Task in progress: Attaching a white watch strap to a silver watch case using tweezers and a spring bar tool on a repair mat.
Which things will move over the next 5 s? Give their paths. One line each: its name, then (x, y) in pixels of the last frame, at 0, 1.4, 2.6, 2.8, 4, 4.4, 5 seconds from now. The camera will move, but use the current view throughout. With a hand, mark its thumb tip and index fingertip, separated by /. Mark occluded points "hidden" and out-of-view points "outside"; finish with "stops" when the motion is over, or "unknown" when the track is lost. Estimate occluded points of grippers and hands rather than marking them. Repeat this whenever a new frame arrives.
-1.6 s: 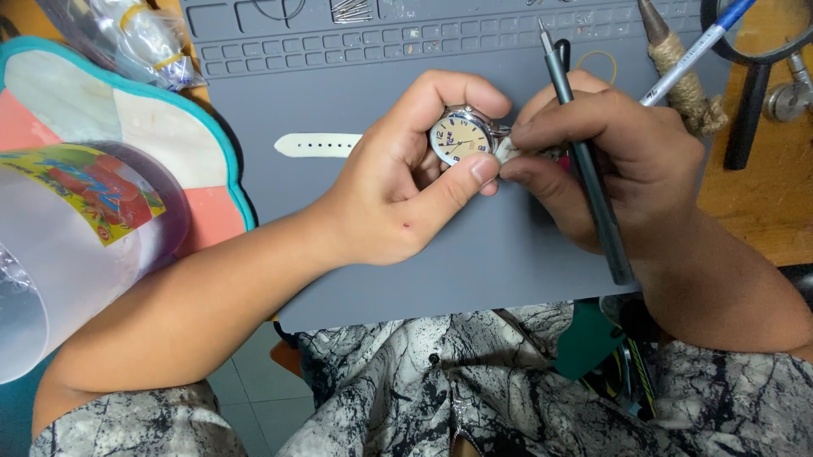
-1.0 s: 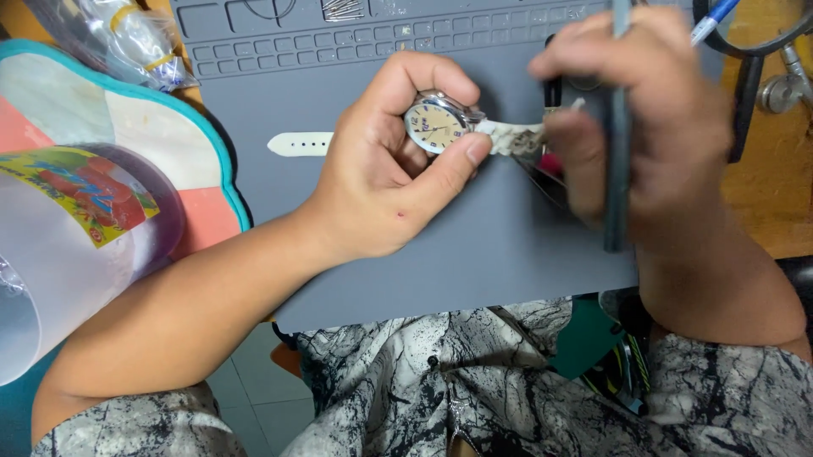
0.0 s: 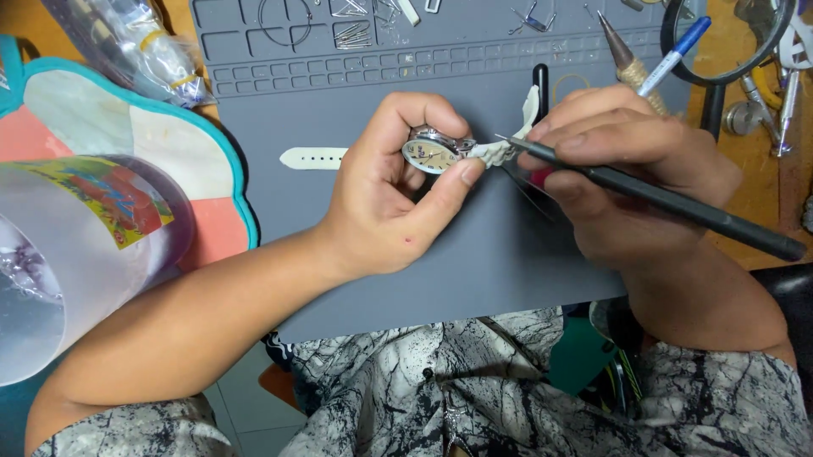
black spring bar tool: (654, 197) (639, 207) (633, 208) (634, 208) (636, 210) (630, 166) (650, 166)
left hand: (474, 164)/(456, 134) (471, 162)/(453, 131) (472, 164)/(456, 133) (472, 166)/(455, 135) (476, 168)/(466, 135) (479, 163)/(468, 117) (483, 169)/(468, 116)
right hand: (555, 184)/(566, 153) (529, 193)/(540, 163) (535, 193)/(546, 167) (535, 195)/(545, 172) (543, 203)/(543, 175) (542, 166)/(550, 145) (551, 158)/(556, 146)

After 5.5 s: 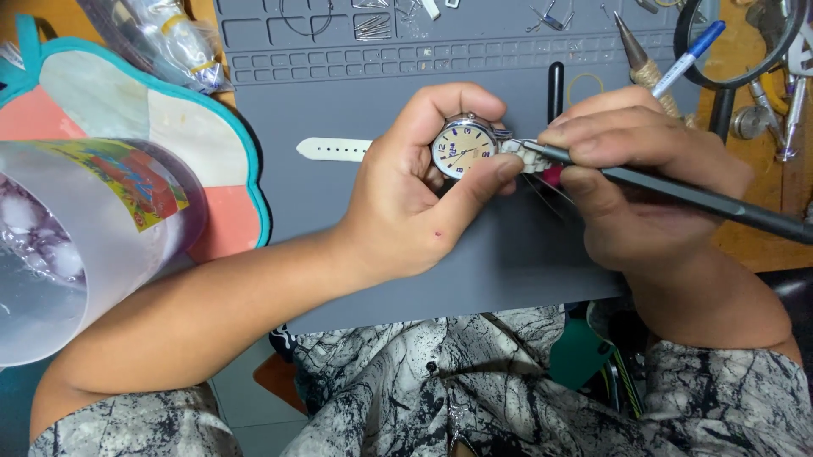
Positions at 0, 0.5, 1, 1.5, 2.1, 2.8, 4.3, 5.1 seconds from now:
silver watch with white strap: (465, 147) (466, 150) (470, 152) (476, 156) (475, 156) (471, 153) (477, 159) (489, 171)
black spring bar tool: (669, 190) (677, 176) (588, 188) (591, 196) (592, 201) (594, 208) (599, 203) (582, 191)
left hand: (507, 162)/(496, 112) (513, 168)/(498, 120) (506, 167)/(497, 126) (511, 179)/(508, 136) (497, 169)/(505, 144) (494, 166)/(499, 138) (493, 163)/(508, 141) (498, 172)/(518, 161)
right hand: (567, 172)/(577, 154) (609, 180)/(610, 141) (520, 186)/(541, 155) (527, 188)/(543, 168) (529, 199)/(539, 175) (528, 190)/(543, 171) (541, 194)/(547, 158) (531, 193)/(544, 168)

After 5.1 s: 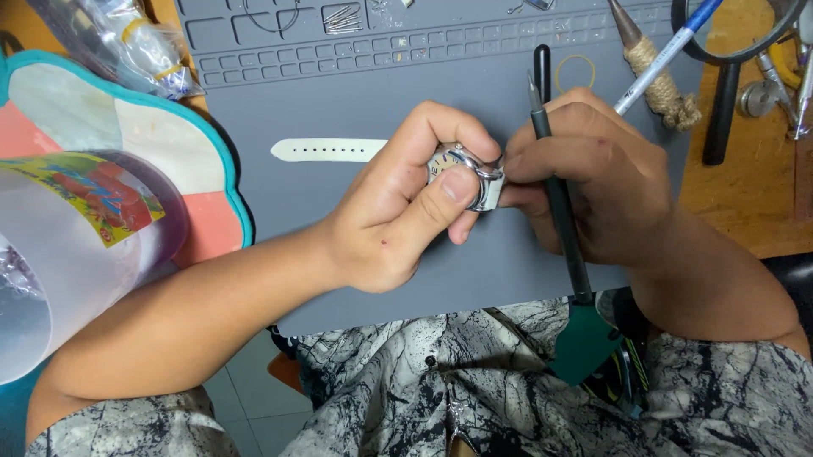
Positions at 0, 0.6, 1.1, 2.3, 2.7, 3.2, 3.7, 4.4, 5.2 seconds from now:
silver watch with white strap: (457, 173) (448, 173) (445, 174) (451, 145) (409, 110) (412, 93) (459, 115) (447, 107) (454, 96)
black spring bar tool: (559, 190) (561, 196) (561, 202) (562, 180) (682, 200) (570, 117) (582, 102) (575, 96) (587, 97)
left hand: (461, 176)/(487, 161) (461, 183)/(473, 144) (456, 186)/(468, 147) (471, 153)/(483, 121) (433, 119)/(450, 96) (424, 105)/(451, 62) (473, 136)/(470, 94) (457, 128)/(461, 95) (456, 108)/(464, 86)
right hand: (505, 193)/(518, 166) (513, 193)/(521, 182) (521, 195)/(517, 190) (509, 160)/(515, 135) (654, 99)/(632, 27) (524, 87)/(473, 65) (511, 111)/(495, 108) (502, 109)/(500, 108) (497, 92)/(497, 99)

